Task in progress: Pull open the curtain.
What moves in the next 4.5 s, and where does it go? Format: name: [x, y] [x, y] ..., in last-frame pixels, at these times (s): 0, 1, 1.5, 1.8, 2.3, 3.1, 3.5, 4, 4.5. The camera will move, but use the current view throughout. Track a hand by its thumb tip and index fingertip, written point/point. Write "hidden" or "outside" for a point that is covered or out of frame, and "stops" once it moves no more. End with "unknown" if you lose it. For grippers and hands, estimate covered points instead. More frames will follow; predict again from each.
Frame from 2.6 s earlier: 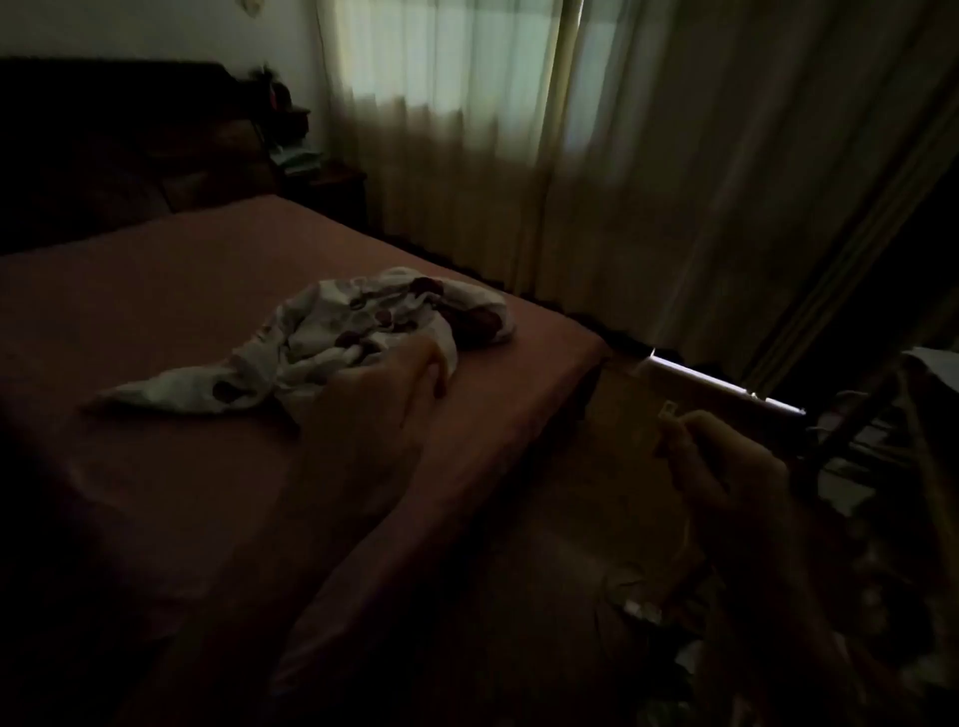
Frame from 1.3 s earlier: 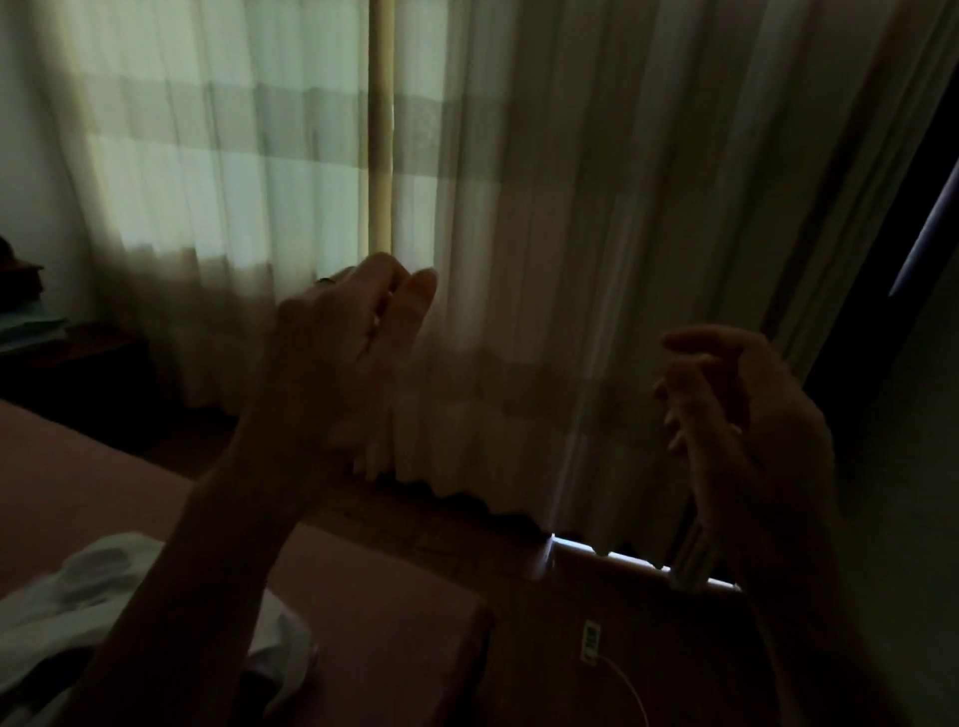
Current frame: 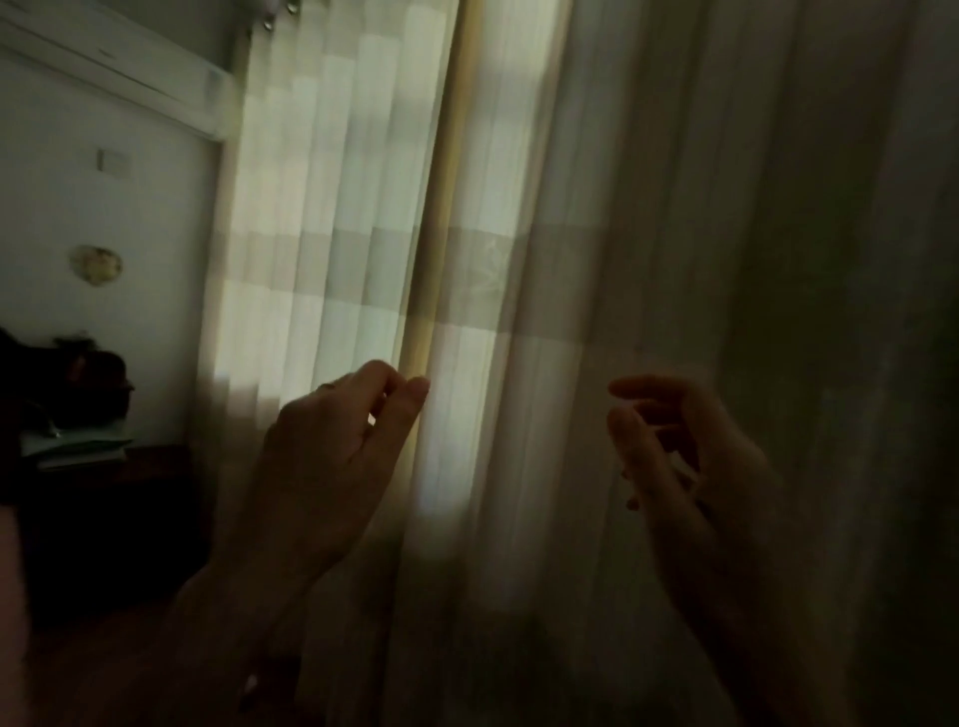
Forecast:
beige embroidered curtain panel: [315, 300] [315, 300] [315, 300] [315, 300] [315, 300] [370, 300] [353, 285] [333, 252] [302, 254]
beige embroidered curtain panel: [674, 330] [674, 330] [674, 330] [674, 330] [464, 321] [459, 311] [459, 311] hidden hidden
left hand: [421, 383]/[421, 399] [410, 366]/[397, 348] [391, 350]/[395, 328] [405, 343]/[398, 319] [398, 329]/[398, 298] [415, 314]/[410, 281] [397, 305]/[404, 280] [353, 292]/[363, 275] [288, 281]/[300, 269]
right hand: [622, 418]/[612, 395] [461, 358]/[462, 349] [419, 363]/[425, 342] [398, 341]/[402, 323] [387, 342]/[418, 325] [385, 334]/[418, 313] [386, 334]/[400, 307] [336, 304]/[346, 292] [275, 295]/[281, 283]

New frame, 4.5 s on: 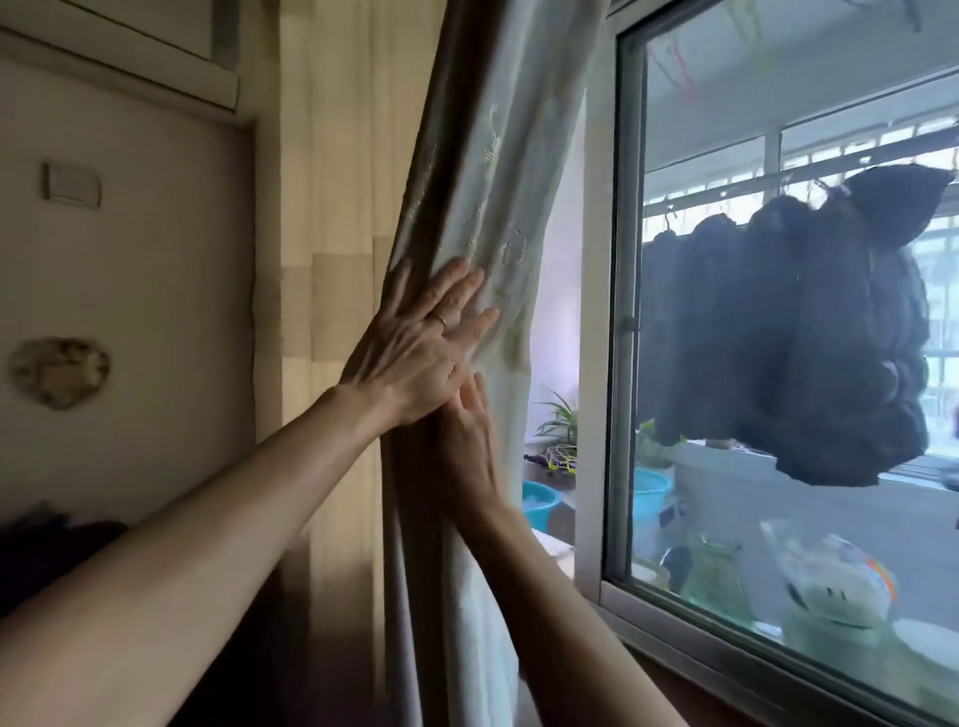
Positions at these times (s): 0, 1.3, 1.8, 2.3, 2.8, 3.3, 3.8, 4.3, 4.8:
beige embroidered curtain panel: [412, 285] [476, 318] [458, 314] [387, 318] [322, 317] [288, 303] [301, 316] [343, 325] [335, 336]
left hand: [466, 350]/[494, 301] [571, 368]/[604, 331] [555, 358]/[557, 346] [456, 352]/[455, 336] [363, 353]/[355, 346] [303, 356]/[306, 345] [324, 367]/[336, 351] [385, 368]/[395, 357] [385, 355]/[383, 339]
right hand: [423, 406]/[435, 361] [494, 417]/[587, 371] [468, 403]/[545, 371] [422, 396]/[428, 367] [334, 400]/[342, 373] [295, 413]/[302, 362] [306, 415]/[327, 374] [309, 400]/[380, 373] [360, 385]/[383, 361]

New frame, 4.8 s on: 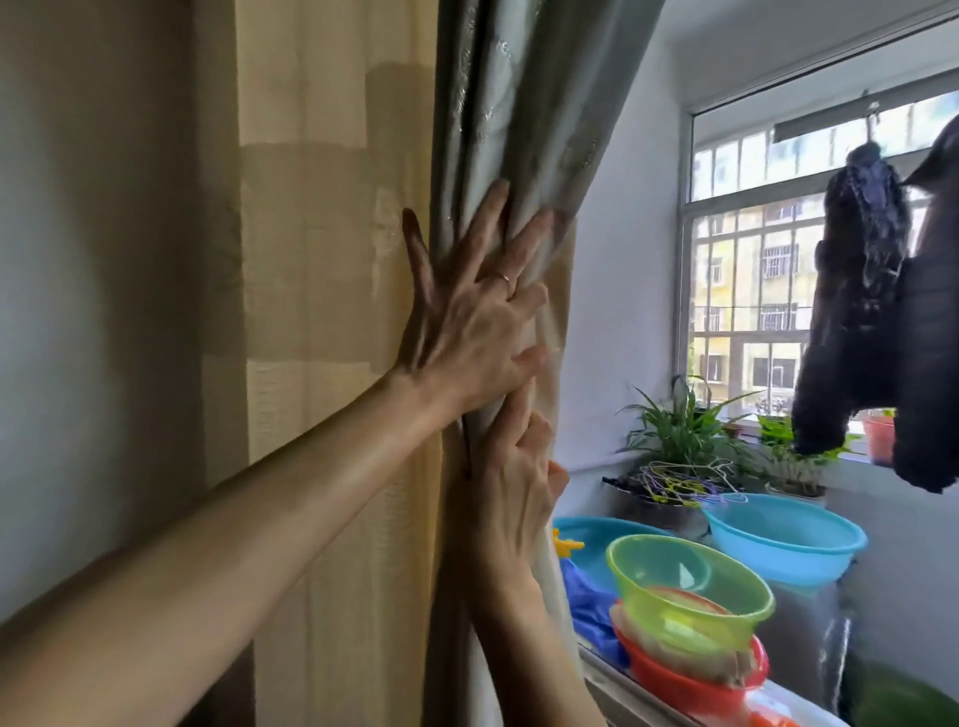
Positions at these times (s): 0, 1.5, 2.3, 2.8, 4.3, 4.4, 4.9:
beige embroidered curtain panel: [397, 300] [239, 259] [265, 288] [262, 310] hidden hidden hidden
left hand: [538, 345]/[526, 303] [310, 328]/[291, 319] [292, 325]/[293, 316] [294, 357]/[303, 327] unknown
right hand: [471, 422]/[544, 360] [224, 427]/[300, 361] [288, 398]/[280, 344] [290, 421]/[289, 367] unknown

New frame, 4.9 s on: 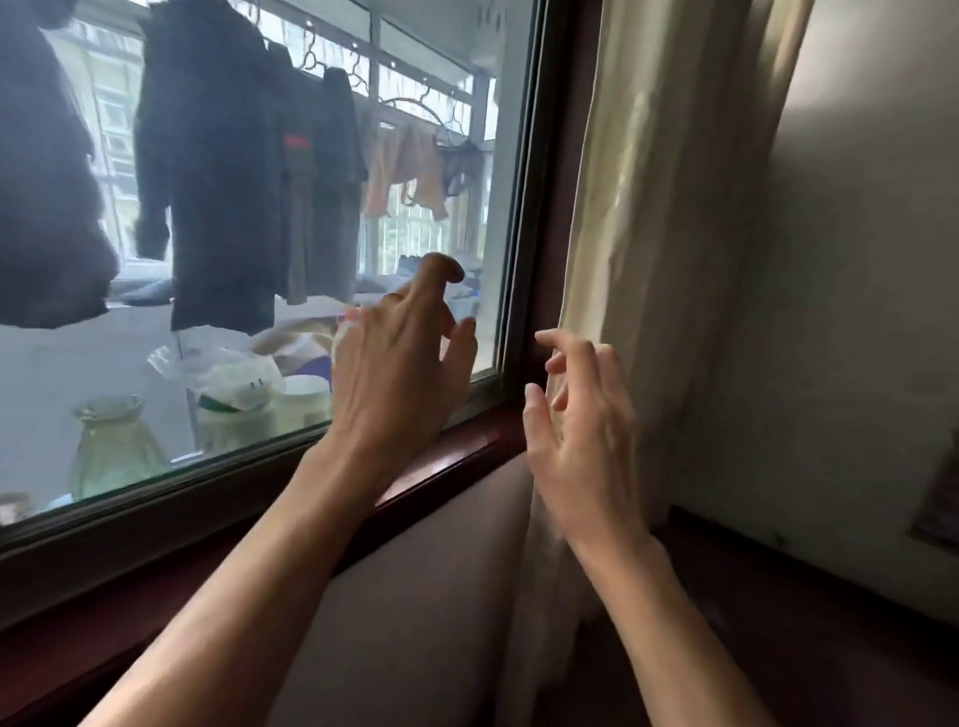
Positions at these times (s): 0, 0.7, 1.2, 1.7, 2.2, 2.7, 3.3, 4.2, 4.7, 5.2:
beige embroidered curtain panel: [652, 285] [652, 285] [725, 240] [764, 235] [750, 219] [732, 213] [762, 221] [769, 224] [750, 229] [741, 228]
left hand: [470, 319]/[461, 276] [593, 307]/[585, 281] [634, 287]/[593, 250] [663, 252]/[626, 228] [678, 240]/[665, 219] [685, 247]/[682, 228] [703, 252]/[706, 227] [713, 250]/[687, 227] [700, 241]/[703, 223] [698, 236]/[701, 224]
right hand: [535, 383]/[541, 334] [650, 319]/[656, 291] [625, 279]/[620, 245] [675, 267]/[669, 235] [652, 231]/[655, 194] [684, 206]/[675, 177] [684, 225]/[689, 190] [704, 228]/[703, 208] [692, 218]/[693, 199] [695, 212]/[690, 200]

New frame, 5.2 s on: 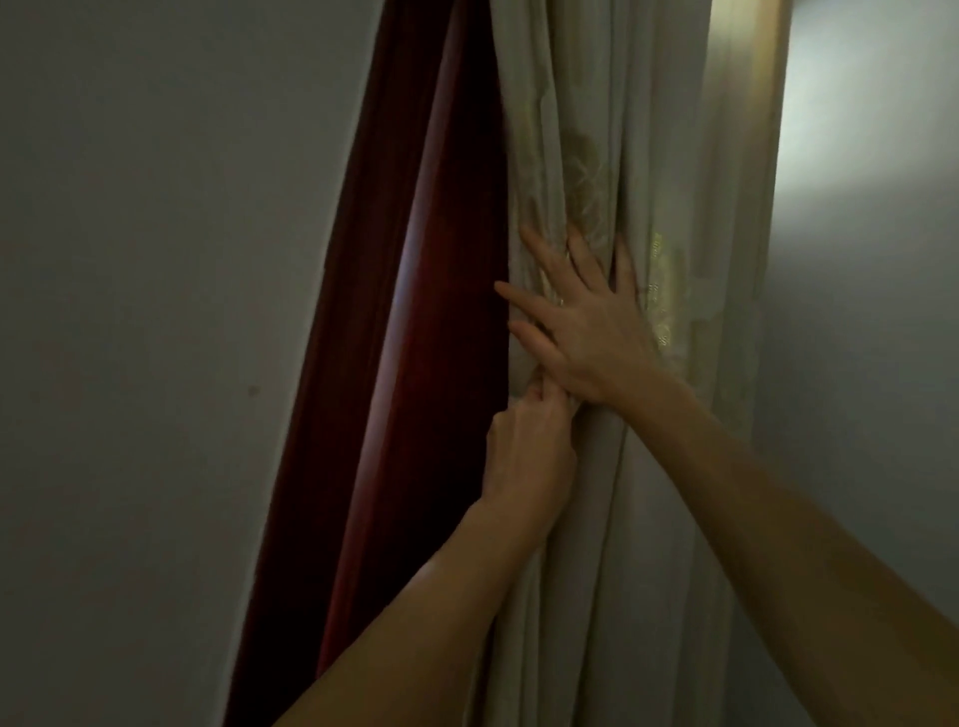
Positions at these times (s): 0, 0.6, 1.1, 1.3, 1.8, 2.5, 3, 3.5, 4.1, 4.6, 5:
beige embroidered curtain panel: [629, 345] [723, 371] [733, 394] [747, 411] [738, 384] [715, 376] [707, 385] [729, 396] [729, 391] [713, 408] [728, 417]
left hand: [542, 409]/[554, 366] [691, 447]/[691, 400] [765, 465]/[671, 393] [805, 480]/[688, 395] [727, 436]/[704, 390] [711, 432]/[703, 400] [738, 450]/[684, 403] [710, 432]/[703, 399] [720, 431]/[715, 405] [718, 464]/[696, 417] [724, 468]/[689, 414]
right hand: [512, 317]/[506, 283] [676, 379]/[666, 342] [686, 383]/[691, 334] [691, 389]/[700, 329] [685, 391]/[692, 323] [687, 389]/[694, 348] [687, 398]/[699, 359] [688, 380]/[697, 343] [721, 383]/[727, 351] [687, 401]/[697, 367] [676, 399]/[699, 357]

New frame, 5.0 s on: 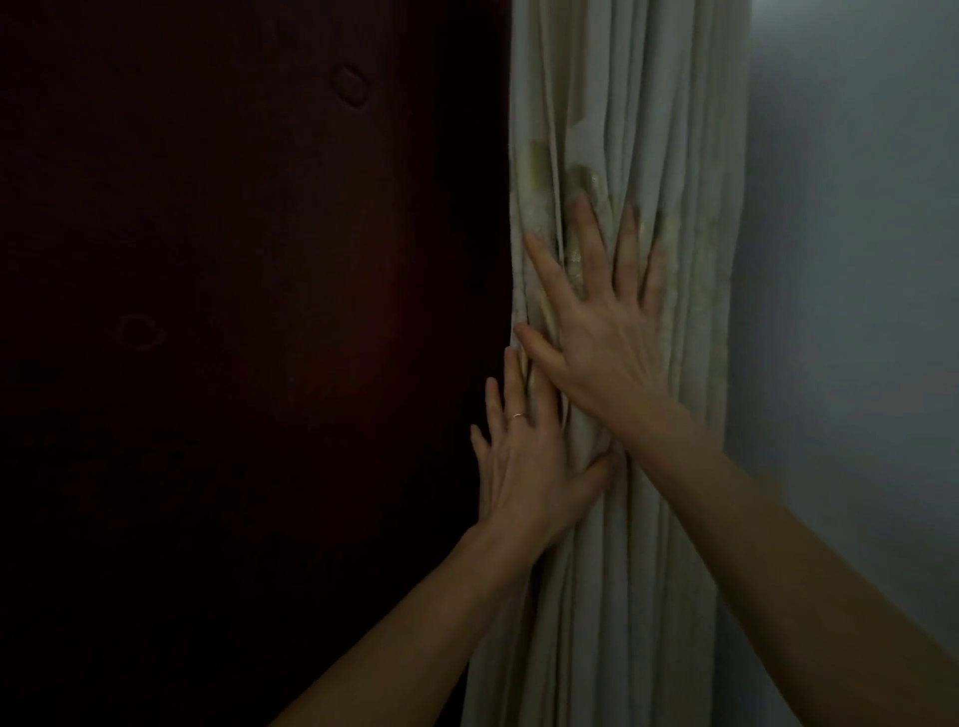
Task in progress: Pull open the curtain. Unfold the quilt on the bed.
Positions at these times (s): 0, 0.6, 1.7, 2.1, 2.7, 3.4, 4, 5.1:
beige embroidered curtain panel: [622, 345] [576, 410] hidden hidden hidden hidden hidden hidden
left hand: [625, 450]/[539, 344] [570, 487]/[507, 369] unknown
right hand: [518, 319]/[542, 226] [474, 345]/[490, 252] unknown

